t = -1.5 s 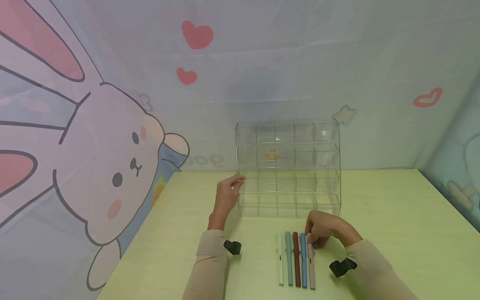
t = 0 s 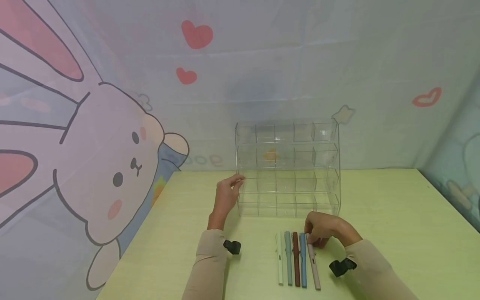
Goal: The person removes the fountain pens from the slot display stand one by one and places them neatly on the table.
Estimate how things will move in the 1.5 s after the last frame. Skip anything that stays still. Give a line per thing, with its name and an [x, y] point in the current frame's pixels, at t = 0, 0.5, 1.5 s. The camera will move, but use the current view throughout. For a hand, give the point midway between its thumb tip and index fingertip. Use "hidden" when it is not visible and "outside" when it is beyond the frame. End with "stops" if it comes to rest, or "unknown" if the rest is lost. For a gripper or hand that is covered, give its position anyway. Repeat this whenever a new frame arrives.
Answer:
right hand: [301, 234] [300, 225] [302, 194]

